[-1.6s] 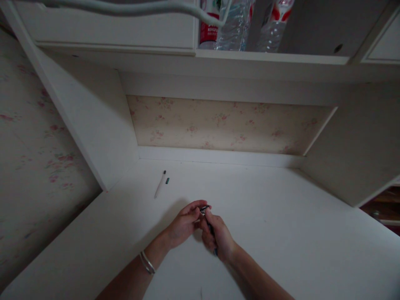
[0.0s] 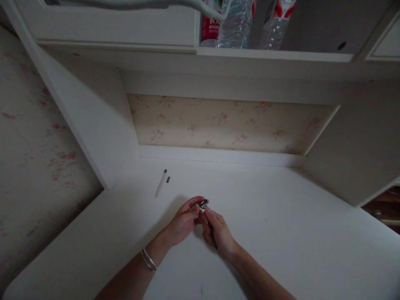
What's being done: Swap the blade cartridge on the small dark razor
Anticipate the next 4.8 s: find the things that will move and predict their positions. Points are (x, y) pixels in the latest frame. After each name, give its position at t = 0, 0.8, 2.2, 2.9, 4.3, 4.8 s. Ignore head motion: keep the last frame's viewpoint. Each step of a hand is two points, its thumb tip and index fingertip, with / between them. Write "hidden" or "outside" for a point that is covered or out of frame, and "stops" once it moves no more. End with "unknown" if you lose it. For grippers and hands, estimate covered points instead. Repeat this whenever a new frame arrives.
dark and silver razor handle: (209, 226) (215, 210) (214, 200) (211, 206) stops
green and black blade cartridge: (203, 203) (198, 198) (202, 209) (205, 213) (197, 200) (194, 197)
left hand: (199, 206)/(203, 199) (194, 200)/(198, 194) (206, 218)/(202, 200) (211, 224)/(208, 204) (189, 202)/(194, 198) (190, 200)/(190, 196)
right hand: (207, 207)/(206, 223) (215, 203)/(209, 201) (214, 204)/(211, 201) (208, 208)/(207, 216) unknown

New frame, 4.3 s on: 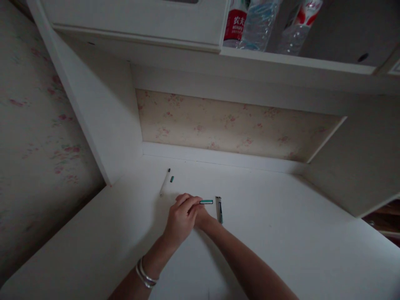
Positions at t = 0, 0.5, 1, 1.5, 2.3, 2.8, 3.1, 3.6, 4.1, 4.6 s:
green and black blade cartridge: (206, 202) (204, 198) (199, 195) (200, 197) (202, 198) (203, 198) (202, 199) (203, 198) (204, 201) (201, 201)
white toothbrush with dark bristles: (165, 182) (166, 180) (190, 190) (224, 206) (212, 215) (209, 219) (212, 216) (211, 219) (213, 216) (214, 214)
left hand: (198, 203)/(203, 200) (199, 202)/(200, 198) (193, 198)/(194, 194) (196, 201)/(196, 198) (197, 204)/(197, 201) (197, 204)/(198, 204) (198, 205)/(198, 204) (198, 206)/(198, 206) (199, 206)/(201, 202) (199, 205)/(201, 201)

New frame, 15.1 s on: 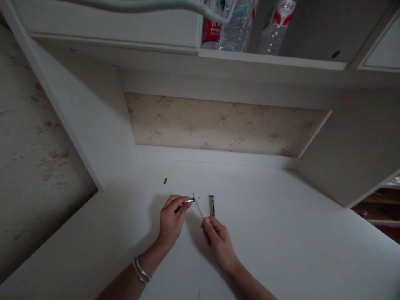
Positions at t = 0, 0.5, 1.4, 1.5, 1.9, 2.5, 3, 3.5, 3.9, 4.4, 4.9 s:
green and black blade cartridge: (192, 199) (195, 201) (191, 198) (192, 199) (195, 201) (196, 202) (195, 201) (198, 205) (201, 207) (201, 208) (236, 203)
white toothbrush with dark bristles: (202, 214) (199, 218) (212, 208) (219, 206) (255, 207) (266, 211) (271, 208) (270, 208) (272, 213) stops
left hand: (189, 202)/(191, 199) (189, 203)/(191, 201) (188, 202)/(189, 199) (188, 202)/(189, 199) (191, 204)/(192, 200) (193, 205)/(194, 201) (192, 205)/(193, 201) (194, 207)/(196, 204) (198, 209)/(199, 206) (199, 210)/(200, 208) (201, 214)/(202, 206)
right hand: (205, 219)/(203, 232) (203, 220)/(201, 234) (214, 212)/(212, 225) (221, 210)/(219, 220) (258, 210)/(255, 208) (269, 215)/(268, 219) (274, 213)/(271, 207) (272, 214)/(271, 208) (237, 212)/(233, 204) (209, 214)/(204, 208) (242, 208)/(238, 205)

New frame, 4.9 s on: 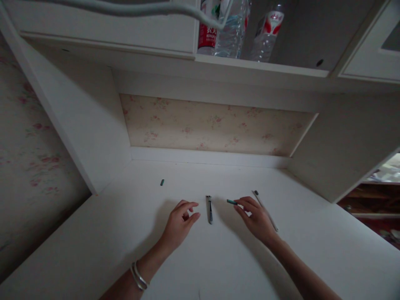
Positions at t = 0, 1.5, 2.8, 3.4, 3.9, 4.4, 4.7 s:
dark and silver razor handle: (209, 209) (209, 209) (209, 209) (210, 205) (209, 213) (198, 224) (198, 223)
green and black blade cartridge: (232, 202) (271, 205) stops
green and black blade cartridge: (162, 182) (162, 182) (164, 179) (184, 190) (182, 195) (188, 199) (190, 201)
left hand: (198, 214)/(199, 206) (199, 213)/(202, 209) (165, 184)/(166, 176) (178, 191)/(181, 185) (177, 198)/(180, 191) (184, 201)/(187, 194) (186, 203)/(188, 195)
right hand: (238, 206)/(234, 204) (273, 207)/(275, 209) (229, 229)/(229, 239) (204, 206)/(210, 204) (205, 209)/(204, 209) (200, 212)/(193, 220) (199, 210)/(192, 220)

